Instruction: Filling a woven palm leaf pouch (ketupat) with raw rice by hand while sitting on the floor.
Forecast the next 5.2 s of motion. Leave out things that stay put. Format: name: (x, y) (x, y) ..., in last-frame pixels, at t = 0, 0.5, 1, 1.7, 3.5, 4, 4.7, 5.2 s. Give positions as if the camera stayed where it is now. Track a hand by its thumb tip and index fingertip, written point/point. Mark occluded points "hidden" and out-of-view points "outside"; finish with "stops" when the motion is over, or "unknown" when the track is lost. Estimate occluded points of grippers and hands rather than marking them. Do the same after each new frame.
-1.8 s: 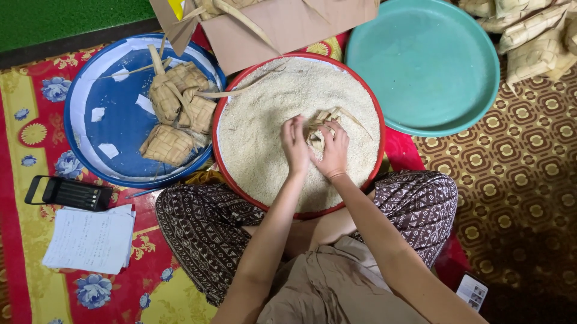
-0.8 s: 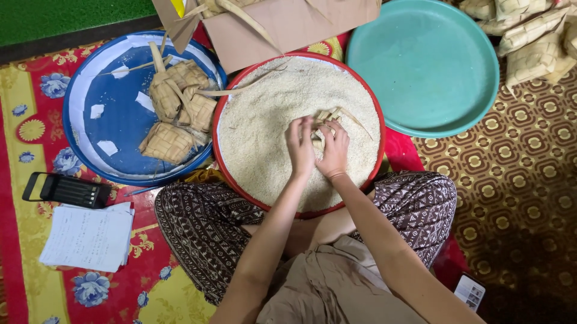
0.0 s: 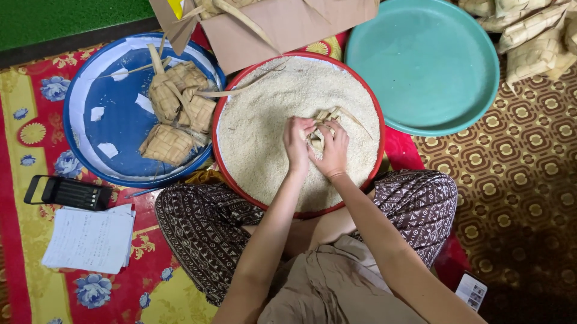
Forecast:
left hand: (294, 116)/(308, 121) (300, 126)/(306, 123) (289, 116)/(301, 121) (299, 129)/(302, 123) unknown

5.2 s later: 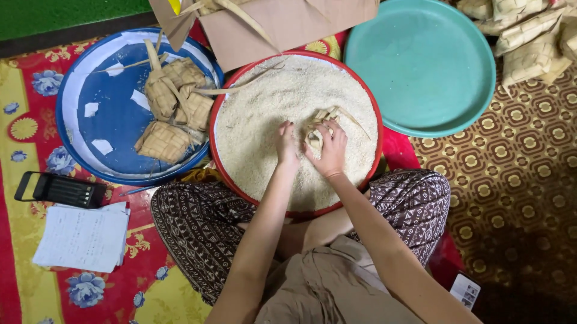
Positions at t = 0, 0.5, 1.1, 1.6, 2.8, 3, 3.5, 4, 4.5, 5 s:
left hand: (292, 123)/(287, 121) (290, 110)/(302, 114) (296, 121)/(296, 119) (290, 110)/(304, 118) (309, 114)/(322, 117) (297, 120)/(300, 116) (275, 129)/(285, 128) (307, 116)/(320, 119) (281, 131)/(289, 124) (298, 116)/(315, 122)

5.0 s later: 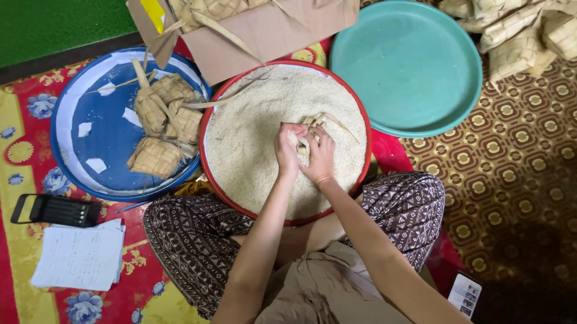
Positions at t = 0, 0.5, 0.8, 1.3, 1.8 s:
left hand: (281, 122)/(299, 128) (273, 132)/(283, 130) (263, 138)/(275, 128) (295, 126)/(312, 129) (295, 140)/(302, 131)

